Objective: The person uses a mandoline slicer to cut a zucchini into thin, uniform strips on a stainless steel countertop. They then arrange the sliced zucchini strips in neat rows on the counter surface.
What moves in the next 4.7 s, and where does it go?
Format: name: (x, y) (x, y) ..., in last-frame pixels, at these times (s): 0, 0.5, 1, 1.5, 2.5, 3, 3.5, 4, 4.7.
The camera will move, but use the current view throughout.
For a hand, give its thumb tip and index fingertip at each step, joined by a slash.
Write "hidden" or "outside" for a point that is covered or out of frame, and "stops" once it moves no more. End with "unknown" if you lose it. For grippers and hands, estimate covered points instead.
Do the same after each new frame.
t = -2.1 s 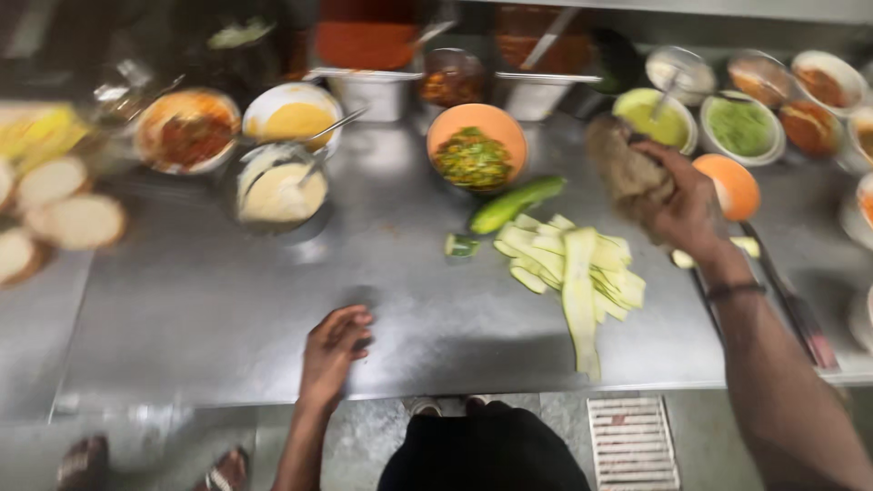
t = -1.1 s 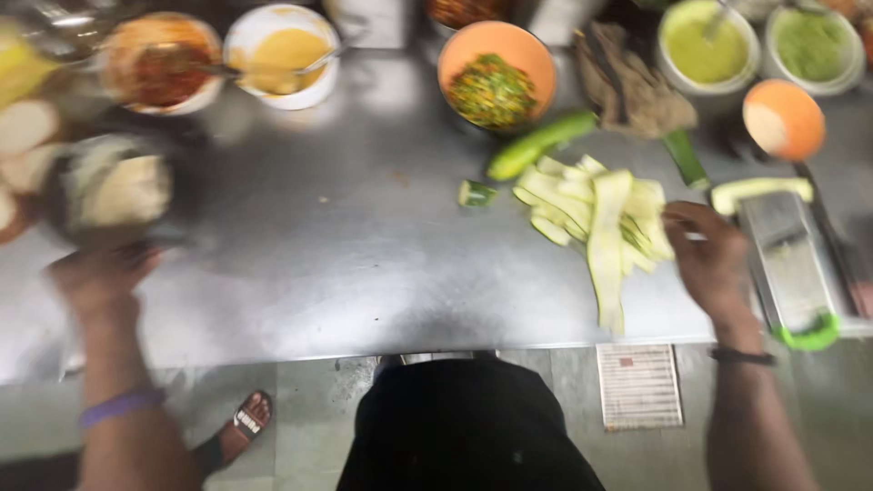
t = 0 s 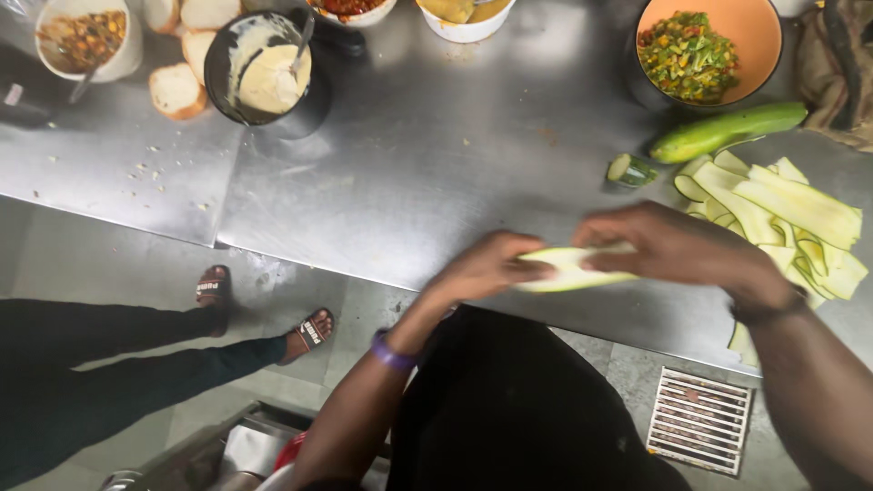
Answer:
zucchini strip: (576, 267) (403, 211) (399, 222) (407, 210) (404, 223) stops
zucchini strip: hidden hidden hidden hidden (774, 206) (624, 200) (444, 213) (473, 227) (473, 227)
left hand: (553, 274)/(546, 271) (397, 237)/(404, 243) (393, 256)/(391, 267) (431, 261)/(397, 250) (720, 200)/(703, 207) (610, 170)/(603, 161) (451, 181)/(449, 175) (543, 211)/(540, 192) (555, 272)/(561, 271)
right hand: (584, 266)/(576, 251) (408, 171)/(408, 153) (404, 187)/(402, 169) (842, 223)/(871, 196) (817, 236)/(841, 207) (612, 244)/(606, 231) (448, 256)/(459, 275) (675, 216)/(736, 189) (584, 222)/(590, 216)

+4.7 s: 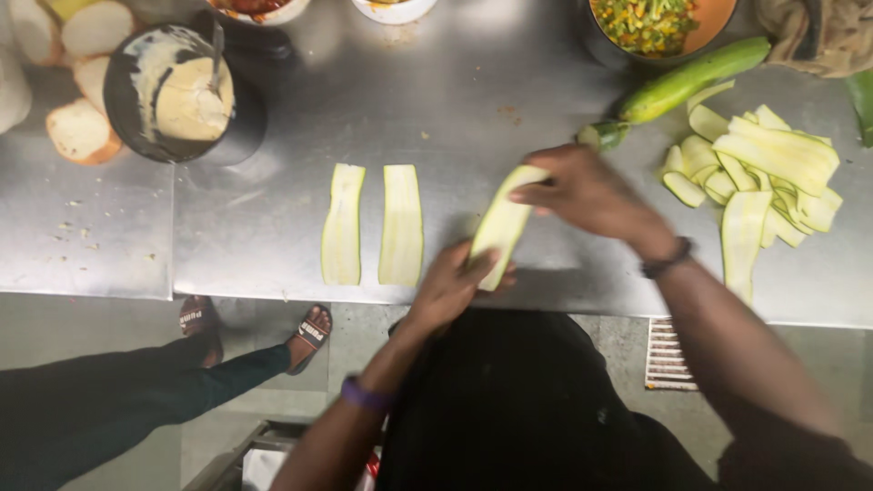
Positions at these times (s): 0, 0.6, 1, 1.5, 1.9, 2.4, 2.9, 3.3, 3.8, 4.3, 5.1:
zucchini strip: (502, 225) (452, 219) stops
zucchini strip: hidden hidden hidden (609, 241) (538, 224) (508, 221) stops
zucchini strip: hidden hidden hidden hidden hidden hidden hidden (706, 207) (651, 242) (577, 232) (565, 221)
left hand: (498, 250)/(507, 245) (453, 283)/(449, 315) (527, 273)/(511, 278) (588, 237)/(604, 189) (523, 204)/(521, 205) (501, 272)/(500, 283) (492, 301)/(472, 322) (572, 268)/(556, 260) (613, 245)/(611, 239) (539, 200)/(529, 191) (576, 174)/(581, 144)
right hand: (514, 198)/(522, 190) (493, 182)/(508, 166) (662, 189)/(665, 159) (601, 224)/(591, 224) (548, 253)/(546, 255) (503, 189)/(503, 171) (616, 190)/(631, 175) (698, 213)/(700, 225) (683, 222)/(665, 221) (590, 272)/(589, 272) (693, 214)/(718, 190)

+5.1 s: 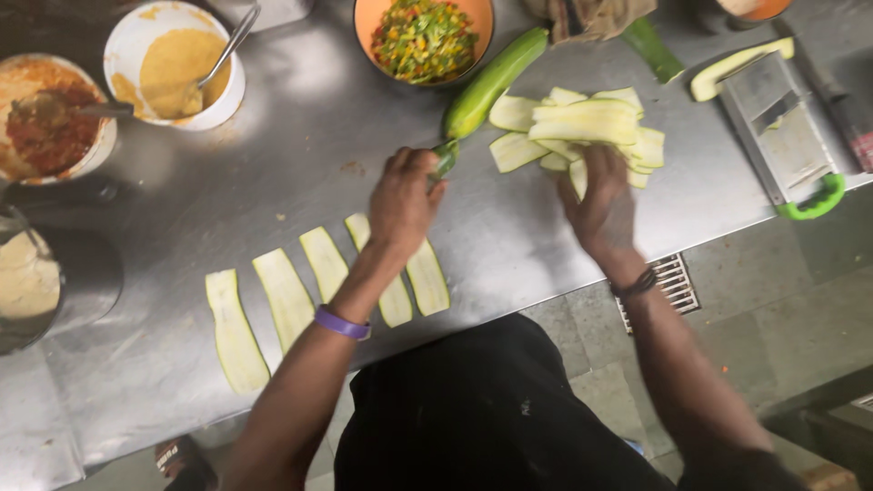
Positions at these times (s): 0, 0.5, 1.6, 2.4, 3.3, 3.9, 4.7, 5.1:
zucchini strip: hidden hidden (471, 215) (489, 230) stops
zucchini strip: hidden hidden hidden hidden hidden hidden (529, 139) (352, 123)
left hand: (444, 185)/(433, 158) (537, 163)/(531, 126) (497, 262)/(484, 262) (460, 198)/(440, 186) (570, 167)/(556, 157) (554, 181)/(550, 174) (533, 99)/(529, 95) (337, 97)/(340, 106)
right hand: (555, 181)/(564, 154) (622, 149)/(635, 106) (496, 222)/(482, 217) (552, 191)/(555, 169) (619, 130)/(635, 117) (636, 144)/(635, 133) (558, 109)/(558, 85) (460, 141)/(449, 124)

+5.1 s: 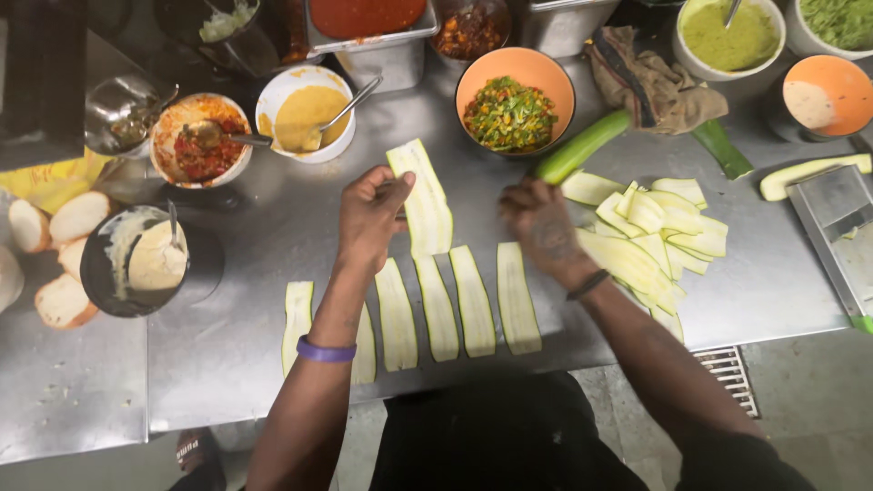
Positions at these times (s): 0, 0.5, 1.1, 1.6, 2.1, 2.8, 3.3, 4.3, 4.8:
orange bowl of chopped vegetables: (514, 102) (514, 102) (538, 105) (557, 86) stops
large green zucchini piece: (582, 147) (582, 147) (620, 131) (614, 138) stops
zucchini strip: (421, 198) (462, 189) (459, 195) (492, 190) (501, 201) (494, 180) stops
left hand: (413, 177)/(414, 183) (453, 163)/(453, 169) (457, 168)/(456, 167) (485, 163)/(486, 164) (496, 181)/(476, 162) (495, 196)/(483, 172) (278, 206)/(270, 201) (467, 161)/(456, 146) (454, 153)/(440, 123)
right hand: (510, 222)/(503, 206) (493, 207)/(496, 180) (530, 166)/(545, 156) (505, 220)/(516, 224) (600, 207)/(610, 197) (531, 124)/(536, 119) (434, 101)/(438, 89) (462, 220)/(485, 238) (593, 201)/(598, 195)

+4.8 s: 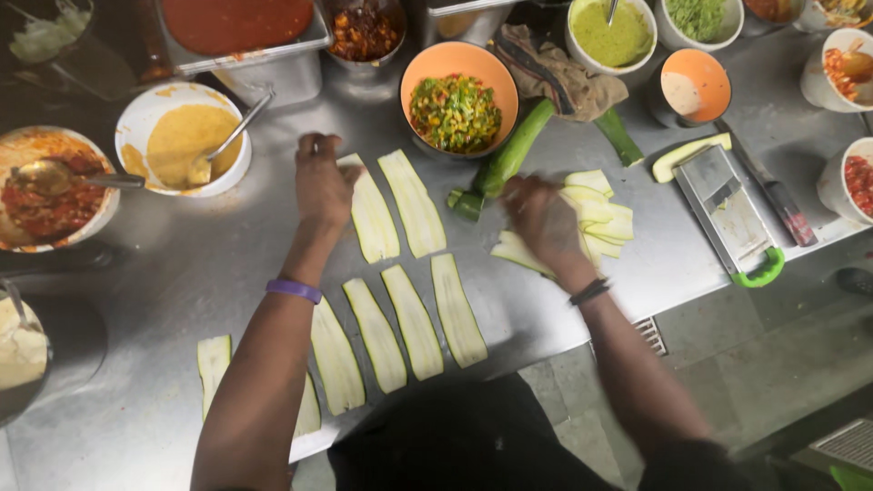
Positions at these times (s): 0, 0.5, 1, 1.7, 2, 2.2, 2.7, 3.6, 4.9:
zucchini strip: hidden hidden hidden (541, 214) (414, 212) (318, 218) (330, 206) (325, 218) (325, 218)
zucchini strip: hidden hidden hidden hidden hidden hidden hidden (594, 205) (272, 232)
left hand: (360, 170)/(340, 140) (429, 191)/(423, 171) (516, 195)/(516, 192) (533, 212)/(539, 189) (409, 193)/(405, 188) (310, 190)/(299, 185) (327, 184)/(297, 156) (588, 218)/(574, 191) (252, 211)/(227, 215)
right hand: (504, 204)/(507, 197) (538, 196)/(535, 188) (566, 210)/(564, 187) (588, 170)/(574, 165) (436, 254)/(431, 257) (348, 259)/(363, 272) (378, 240)/(397, 252) (591, 201)/(594, 194) (360, 251)/(373, 251)

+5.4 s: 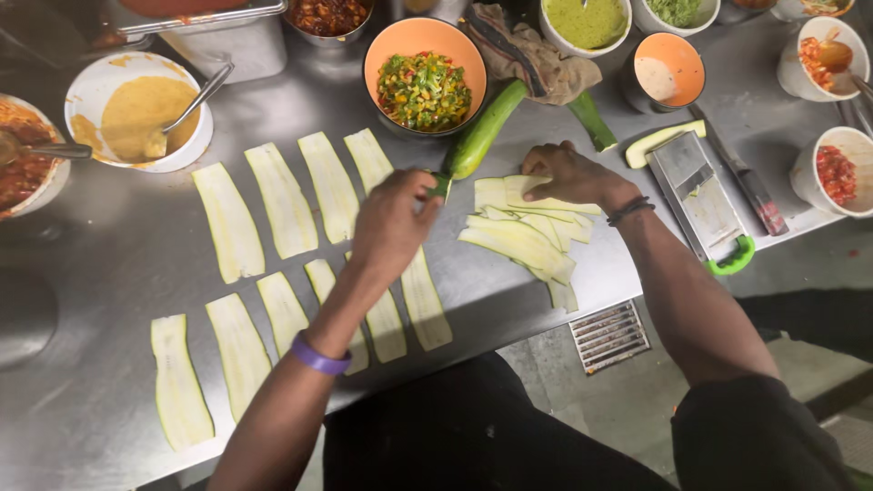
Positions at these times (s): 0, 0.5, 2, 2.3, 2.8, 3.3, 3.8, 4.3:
zucchini strip: (546, 192) (537, 192) (187, 226) (188, 248) stops
zucchini strip: hidden hidden hidden hidden (385, 252) (135, 251) (127, 245) (125, 277)
zucchini strip: hidden hidden hidden hidden (552, 167) (552, 167) (552, 167) (553, 197)
left hand: (437, 197)/(428, 183) (508, 210)/(528, 240) (217, 226)/(184, 202) (410, 249)/(405, 223) (365, 246)/(387, 224) (138, 285)/(149, 274) (150, 301)/(142, 288) (320, 289)/(297, 288)
right hand: (531, 201)/(530, 174) (559, 199)/(552, 177) (518, 186)/(519, 163) (537, 209)/(526, 202) (413, 297)/(400, 286) (122, 225)/(133, 208) (167, 230)/(160, 217) (526, 217)/(531, 192)

